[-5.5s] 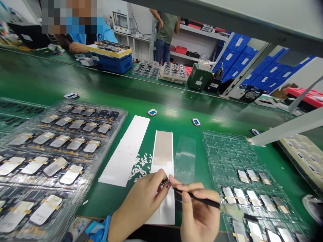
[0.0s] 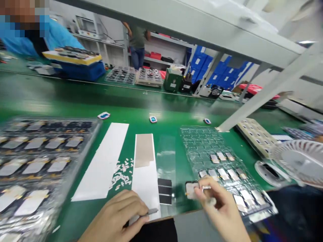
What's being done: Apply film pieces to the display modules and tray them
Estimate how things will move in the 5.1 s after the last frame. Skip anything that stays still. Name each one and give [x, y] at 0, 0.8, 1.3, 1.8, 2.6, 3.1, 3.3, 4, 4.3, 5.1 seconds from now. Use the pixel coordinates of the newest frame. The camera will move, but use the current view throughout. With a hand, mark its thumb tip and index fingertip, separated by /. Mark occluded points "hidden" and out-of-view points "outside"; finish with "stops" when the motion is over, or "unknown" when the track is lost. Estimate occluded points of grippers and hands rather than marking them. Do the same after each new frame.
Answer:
black tweezers: [208, 197] [214, 169] [213, 171] [216, 176] [191, 176] [192, 179] [192, 179] [191, 180] [200, 181] [166, 179]
silver-backed display module: [191, 190] [206, 160] stops
silver-backed display module: [144, 214] [143, 195] [138, 192] [133, 190] [164, 203] [169, 199] [169, 199] [169, 199] [167, 194] [142, 173]
left hand: [148, 208]/[146, 217] [136, 195]/[134, 202] unknown
right hand: [197, 185]/[199, 191] [216, 168]/[208, 164] [216, 171]/[205, 162] [215, 174]/[206, 164] [181, 175]/[184, 174] [182, 179]/[185, 178] [182, 179]/[184, 178] [182, 180]/[184, 179] [190, 178]/[195, 180] [158, 175]/[162, 177]

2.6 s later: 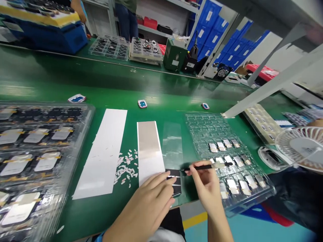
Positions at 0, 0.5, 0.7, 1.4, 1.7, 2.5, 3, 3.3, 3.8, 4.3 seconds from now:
black tweezers: [202, 167] [202, 170] [203, 170] [202, 170] [212, 172] [183, 179] [181, 175] [180, 175] [180, 177] [181, 178]
silver-backed display module: [175, 195] [179, 190] [179, 190] [179, 190] [178, 187] [151, 169] stops
left hand: [171, 198]/[176, 195] [176, 193]/[181, 188] [176, 193]/[181, 188] [177, 193]/[181, 190] [173, 187]/[175, 191] [153, 173]/[158, 151] [151, 171]/[156, 148] stops
right hand: [191, 167]/[194, 165] [192, 170]/[194, 169] [192, 170]/[194, 169] [191, 171]/[193, 169] [202, 170]/[205, 170] [172, 173]/[179, 177] [171, 170]/[177, 173] [170, 170]/[176, 172] [169, 173]/[176, 175] [168, 173]/[176, 175]

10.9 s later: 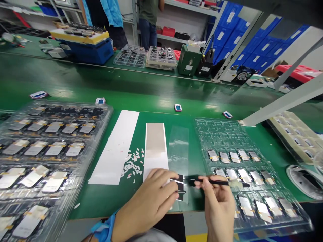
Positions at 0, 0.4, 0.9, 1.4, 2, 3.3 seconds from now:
black tweezers: [213, 182] [196, 178] [186, 185] [182, 180] [182, 180] [180, 183]
silver-backed display module: [179, 192] [161, 175] [156, 168] stops
left hand: [175, 191]/[177, 196] [160, 175]/[157, 180] [157, 169]/[166, 159] [155, 172]/[162, 150] stops
right hand: [203, 179]/[209, 178] [186, 174]/[191, 175] [174, 176]/[181, 181] [171, 173]/[176, 177] [171, 174]/[176, 177] [168, 176]/[172, 180]

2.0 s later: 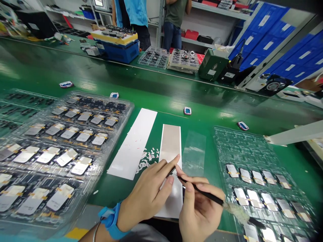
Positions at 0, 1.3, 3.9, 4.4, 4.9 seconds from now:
silver-backed display module: [172, 171] [171, 172] hidden hidden [271, 161]
silver-backed display module: hidden hidden hidden [72, 97] [149, 171]
left hand: [171, 176]/[181, 155] [171, 177]/[181, 156] [83, 97]/[82, 92] [86, 93]/[84, 91] [151, 173]/[152, 173]

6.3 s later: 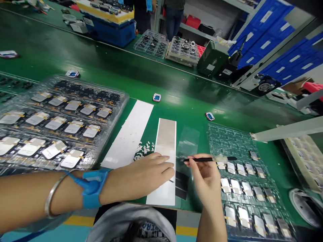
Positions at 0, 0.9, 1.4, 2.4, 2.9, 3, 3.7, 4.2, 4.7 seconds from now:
black tweezers: [201, 159] [209, 174] [209, 174] [198, 177] [193, 180] stops
silver-backed display module: [171, 180] hidden hidden [162, 163] [165, 159] stops
left hand: [163, 175]/[168, 180] [178, 188]/[183, 190] [178, 188]/[180, 189] [167, 164]/[172, 166] [165, 166]/[173, 144] stops
right hand: [192, 160]/[195, 158] [200, 172]/[203, 171] [199, 172]/[203, 171] [186, 171]/[194, 173] [179, 171]/[191, 175] [179, 170]/[191, 174] [179, 169]/[189, 173] [177, 170]/[190, 174] [176, 172]/[187, 174]

